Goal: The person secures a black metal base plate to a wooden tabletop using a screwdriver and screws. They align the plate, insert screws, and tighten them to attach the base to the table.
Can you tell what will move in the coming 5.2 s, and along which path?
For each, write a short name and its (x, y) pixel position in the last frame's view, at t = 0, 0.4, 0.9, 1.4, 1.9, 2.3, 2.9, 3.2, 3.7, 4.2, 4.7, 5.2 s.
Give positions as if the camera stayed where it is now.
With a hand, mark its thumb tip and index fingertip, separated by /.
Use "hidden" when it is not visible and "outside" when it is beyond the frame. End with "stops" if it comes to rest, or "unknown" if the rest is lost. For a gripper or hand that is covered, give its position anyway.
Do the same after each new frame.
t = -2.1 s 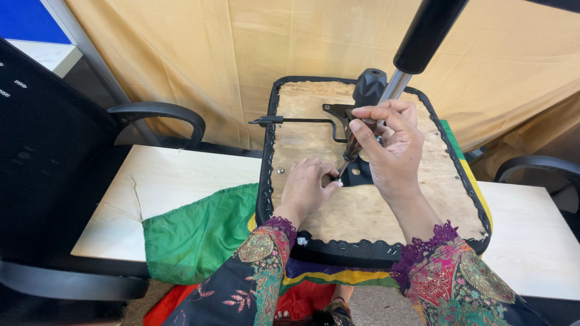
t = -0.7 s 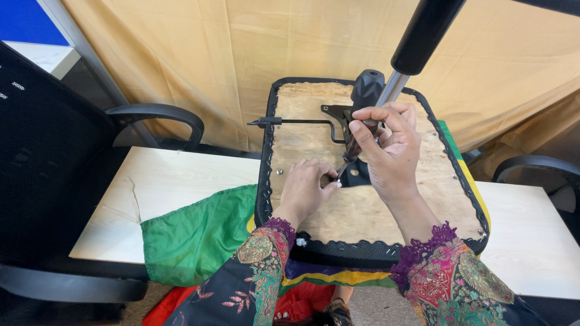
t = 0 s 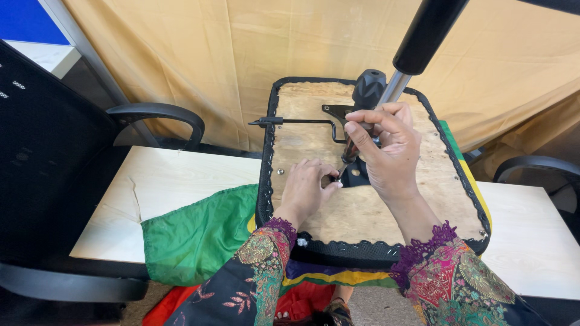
right hand: (350, 126)/(350, 119) (370, 121)/(355, 116) (359, 125)/(350, 117) (352, 124)/(350, 117) (357, 123)/(355, 120) (366, 117)/(357, 108) (362, 122)/(355, 114) (362, 123)/(357, 115) (361, 121)/(352, 112) (355, 121)/(348, 115) (348, 125)/(350, 115) (356, 122)/(358, 109)

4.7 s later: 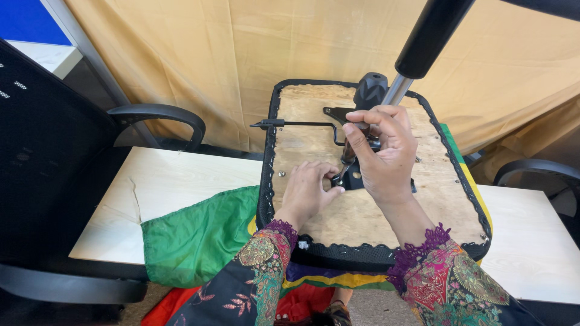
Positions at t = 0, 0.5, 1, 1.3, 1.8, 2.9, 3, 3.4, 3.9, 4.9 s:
right hand: (349, 127)/(351, 118) (357, 124)/(360, 111) (364, 121)/(353, 111) (353, 127)/(353, 117) (373, 120)/(362, 110) (356, 128)/(358, 119) (359, 127)/(358, 117) (372, 120)/(361, 110) (369, 122)/(365, 111) (354, 127)/(357, 115)

